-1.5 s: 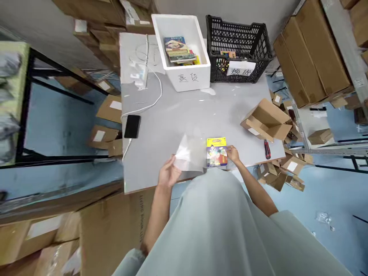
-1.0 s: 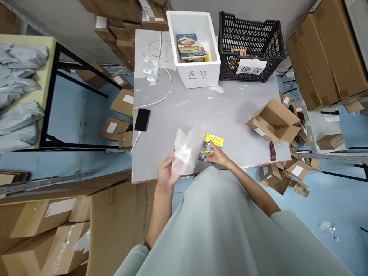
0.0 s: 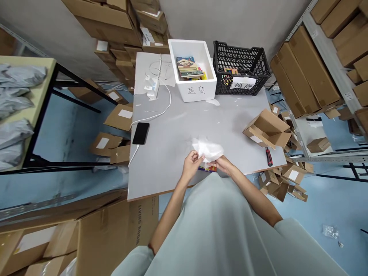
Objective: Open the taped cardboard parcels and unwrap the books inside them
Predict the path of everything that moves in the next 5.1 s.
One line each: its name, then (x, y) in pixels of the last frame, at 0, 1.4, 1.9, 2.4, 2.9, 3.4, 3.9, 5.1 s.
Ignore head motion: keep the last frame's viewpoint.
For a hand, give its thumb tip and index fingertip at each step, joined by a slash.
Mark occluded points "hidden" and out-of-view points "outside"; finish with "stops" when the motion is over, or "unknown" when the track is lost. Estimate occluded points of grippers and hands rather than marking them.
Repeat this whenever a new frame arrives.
translucent white plastic wrap: (208, 150) (260, 138) (266, 127) stops
yellow and blue cartoon book: (209, 165) (209, 165) (209, 165) (209, 165) (209, 159) (211, 148) (213, 143) (224, 142)
left hand: (205, 157)/(200, 157) (256, 142)/(257, 135) (269, 134)/(268, 129) (212, 149)/(207, 151) unknown
right hand: (207, 155)/(209, 153) (260, 149)/(267, 136) (266, 132)/(264, 130) (246, 145)/(243, 141) (214, 163)/(215, 163) (219, 155)/(217, 152) (227, 150)/(221, 148) (224, 151)/(222, 146)

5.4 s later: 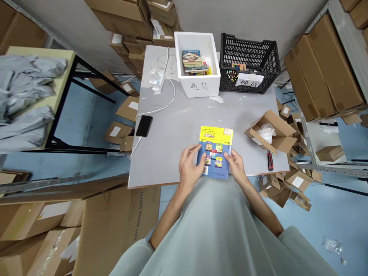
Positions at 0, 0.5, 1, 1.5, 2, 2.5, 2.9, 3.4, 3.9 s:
yellow and blue cartoon book: (214, 153) (214, 153) (215, 153) (215, 152) (212, 147) (214, 156) (210, 160) stops
left hand: (208, 155)/(204, 148) (208, 159)/(207, 158) (208, 159)/(207, 155) (208, 157)/(207, 154) (209, 155)/(208, 154) (209, 157)/(204, 147) (201, 153)/(202, 145) (202, 155)/(201, 144) (204, 161)/(205, 157)
right hand: (224, 152)/(219, 150) (224, 154)/(220, 150) (226, 154)/(221, 151) (227, 151)/(224, 150) (220, 151)/(224, 142) (222, 152)/(220, 149) (227, 152)/(216, 153) (226, 152)/(219, 150) (223, 159)/(223, 157)

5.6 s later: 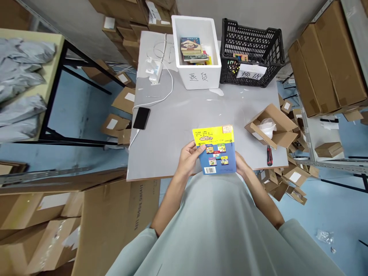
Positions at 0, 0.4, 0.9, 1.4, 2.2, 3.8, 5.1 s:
translucent white plastic wrap: (267, 127) (267, 127) (267, 127) (267, 127) (267, 127) (267, 127) (284, 131)
yellow and blue cartoon book: (215, 150) (213, 150) (215, 146) (216, 149) (216, 146) (198, 47) (198, 47)
open small cardboard box: (271, 128) (271, 128) (271, 128) (271, 128) (271, 128) (271, 128) (285, 129)
left hand: (207, 147)/(206, 142) (207, 146)/(204, 142) (211, 148)/(209, 139) (208, 145)/(202, 135) (202, 147)/(201, 144) (199, 136)/(197, 134) (260, 119)/(251, 123)
right hand: (231, 144)/(221, 151) (223, 154)/(221, 151) (222, 150)/(226, 141) (223, 149)/(220, 148) (222, 145)/(219, 143) (218, 136)/(218, 135) unknown

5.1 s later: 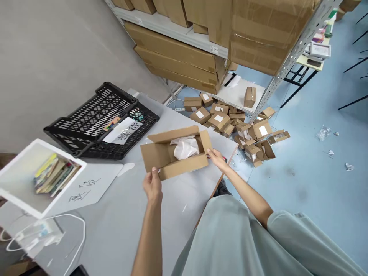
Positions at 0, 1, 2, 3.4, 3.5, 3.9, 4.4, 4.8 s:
translucent white plastic wrap: (185, 147) (280, 164) (289, 138) hidden hidden hidden hidden hidden
open small cardboard box: (177, 153) (284, 170) (293, 137) hidden hidden hidden hidden hidden
left hand: (156, 166)/(160, 171) (263, 177)/(258, 179) (273, 140)/(270, 143) (240, 218)/(239, 218) (229, 246)/(229, 241) outside outside outside

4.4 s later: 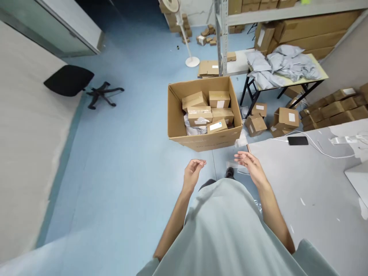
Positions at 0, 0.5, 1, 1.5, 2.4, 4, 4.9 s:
taped parcel with white and teal label: (217, 127) (217, 127) (217, 127) (213, 126) (213, 101) (285, 178) (285, 178)
left hand: (204, 162)/(201, 165) (185, 144)/(183, 147) (184, 128)/(185, 128) (208, 130)/(206, 133) unknown
right hand: (242, 154)/(237, 154) (209, 125)/(209, 130) (207, 121)/(209, 124) (221, 127)/(222, 128) (222, 111)/(231, 103) (261, 143)/(261, 138) (207, 115)/(206, 115)

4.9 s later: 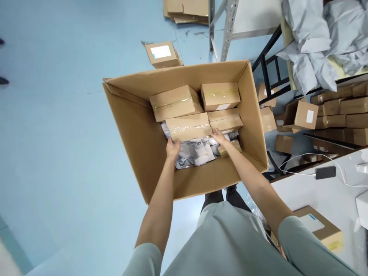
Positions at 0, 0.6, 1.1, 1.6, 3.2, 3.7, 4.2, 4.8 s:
long parcel with clear tape: (189, 126) (179, 135) (273, 184) outside (334, 265) stops
small flat taped parcel: (230, 148) (230, 148) (230, 148) (230, 148) (230, 148) (227, 149) (224, 150) (315, 213)
left hand: (181, 140)/(176, 136) (165, 149)/(159, 145) (240, 214)/(226, 204) outside (204, 167)/(203, 164) unknown
right hand: (209, 133)/(208, 130) (202, 145)/(203, 136) (344, 268)/outside outside (239, 162)/(237, 155) unknown

